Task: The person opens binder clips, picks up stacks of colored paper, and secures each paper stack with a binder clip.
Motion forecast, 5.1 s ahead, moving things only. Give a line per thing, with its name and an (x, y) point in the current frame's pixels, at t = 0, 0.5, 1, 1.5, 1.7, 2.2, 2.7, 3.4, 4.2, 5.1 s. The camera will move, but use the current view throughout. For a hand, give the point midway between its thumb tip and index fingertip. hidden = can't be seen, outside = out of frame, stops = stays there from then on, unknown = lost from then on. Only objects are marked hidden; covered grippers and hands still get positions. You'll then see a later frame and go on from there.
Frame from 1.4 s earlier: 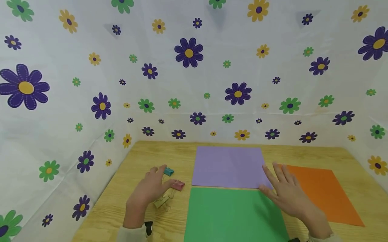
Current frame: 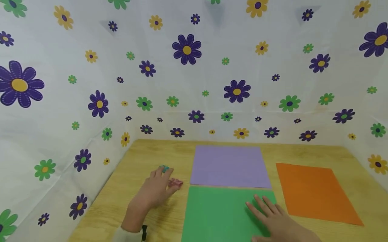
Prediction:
yellow binder clip: (160, 200) (160, 200) (160, 200) (160, 200) (160, 200) (160, 200) (160, 200) (161, 198) (162, 196) (157, 193)
left hand: (172, 174) (171, 175) (170, 176) (169, 177) (167, 175) (156, 174) (158, 180) (163, 189) (154, 188) (148, 189)

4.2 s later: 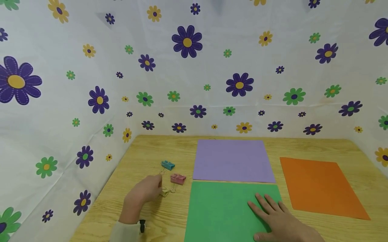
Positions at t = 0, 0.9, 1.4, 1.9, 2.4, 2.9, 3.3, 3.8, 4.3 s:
yellow binder clip: (165, 192) (159, 189) (157, 185) (158, 187) (158, 187) (159, 189) stops
left hand: (156, 184) (150, 185) (148, 181) (149, 179) (150, 179) (150, 179) (151, 180) stops

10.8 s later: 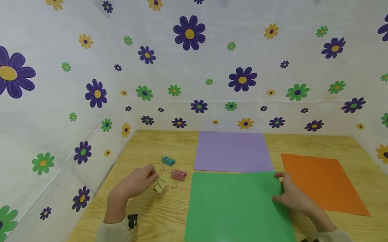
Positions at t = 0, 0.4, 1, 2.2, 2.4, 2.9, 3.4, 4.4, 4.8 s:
yellow binder clip: (160, 185) (160, 185) (164, 185) (165, 168) (165, 164) (164, 161) (167, 162) (172, 164) (175, 167)
green paper stack: (237, 205) (239, 204) (243, 202) (243, 194) (243, 194) (243, 193) (244, 191) (246, 186) (246, 187)
left hand: (153, 174) (153, 174) (156, 174) (155, 159) (153, 157) (153, 160) (155, 158) (161, 162) (163, 164)
right hand: (262, 182) (262, 185) (265, 179) (266, 175) (266, 175) (266, 174) (268, 173) (270, 169) (270, 169)

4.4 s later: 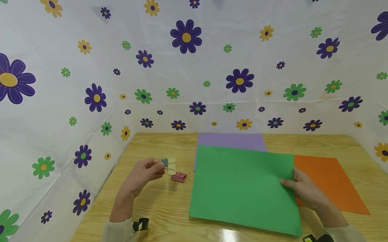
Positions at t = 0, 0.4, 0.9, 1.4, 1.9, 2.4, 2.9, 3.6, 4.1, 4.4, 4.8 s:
yellow binder clip: (172, 166) (174, 168) (177, 169) (180, 169) (182, 171) (184, 174) (185, 172) (188, 173) stops
left hand: (160, 164) (162, 166) (164, 167) (168, 167) (168, 167) (172, 171) (173, 170) (175, 170) stops

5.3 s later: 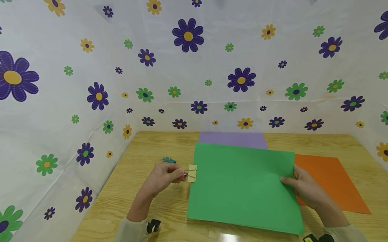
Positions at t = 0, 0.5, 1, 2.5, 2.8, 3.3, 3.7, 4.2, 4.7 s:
yellow binder clip: (192, 173) (194, 175) (195, 175) (194, 173) (194, 173) (194, 175) (194, 176) (194, 180) (195, 186)
green paper stack: (244, 186) (244, 186) (243, 187) (241, 184) (241, 184) (242, 185) (241, 186) (241, 192) (242, 195)
left hand: (180, 169) (180, 170) (181, 170) (180, 170) (181, 170) (180, 171) (178, 174) (178, 176) (180, 181)
right hand: (269, 166) (268, 166) (268, 167) (267, 167) (267, 168) (267, 169) (267, 170) (267, 174) (266, 178)

